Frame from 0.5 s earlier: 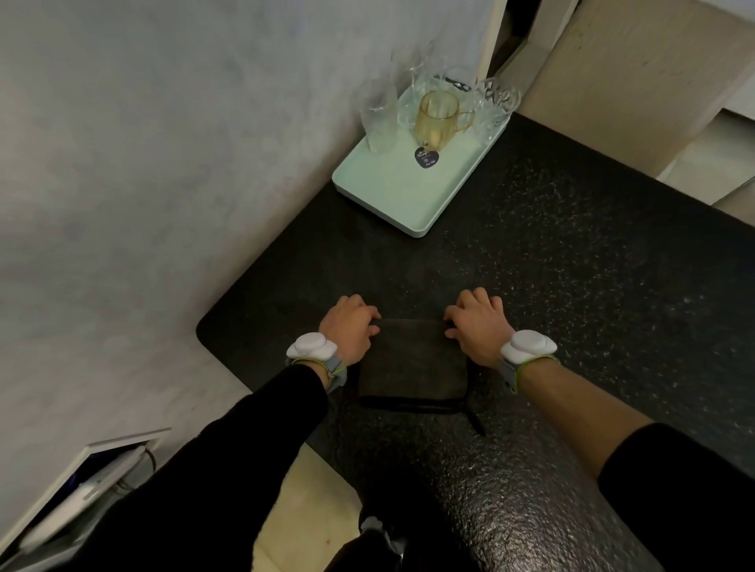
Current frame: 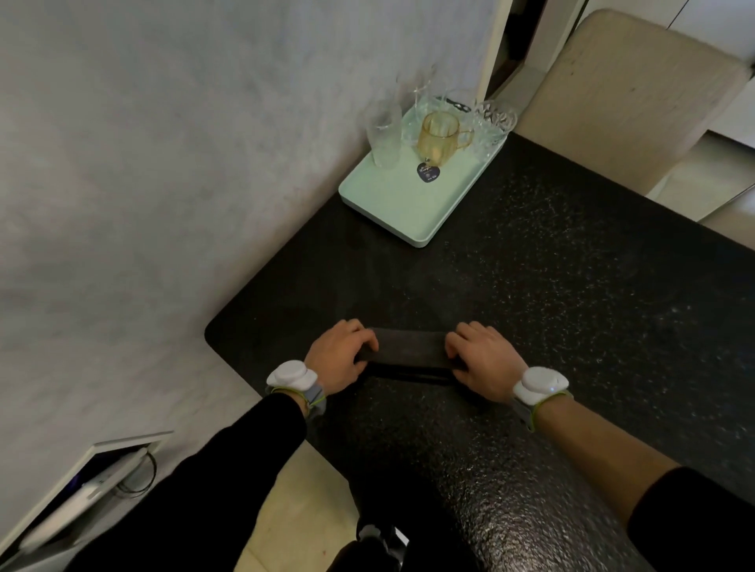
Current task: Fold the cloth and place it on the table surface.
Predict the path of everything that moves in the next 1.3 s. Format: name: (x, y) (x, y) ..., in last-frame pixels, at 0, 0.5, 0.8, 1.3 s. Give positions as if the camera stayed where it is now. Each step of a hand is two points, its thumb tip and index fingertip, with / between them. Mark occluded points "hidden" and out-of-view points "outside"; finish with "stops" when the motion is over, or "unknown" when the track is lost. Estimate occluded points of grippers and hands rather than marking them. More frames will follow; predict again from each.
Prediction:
dark gray cloth: (409, 353) (412, 356) (409, 356) (378, 259)
left hand: (366, 363)/(376, 349) (384, 352)/(366, 333) (377, 351)/(364, 334) (341, 239)/(334, 229)
right hand: (454, 371)/(452, 355) (444, 355)/(453, 330) (441, 350)/(447, 337) (404, 264)/(423, 256)

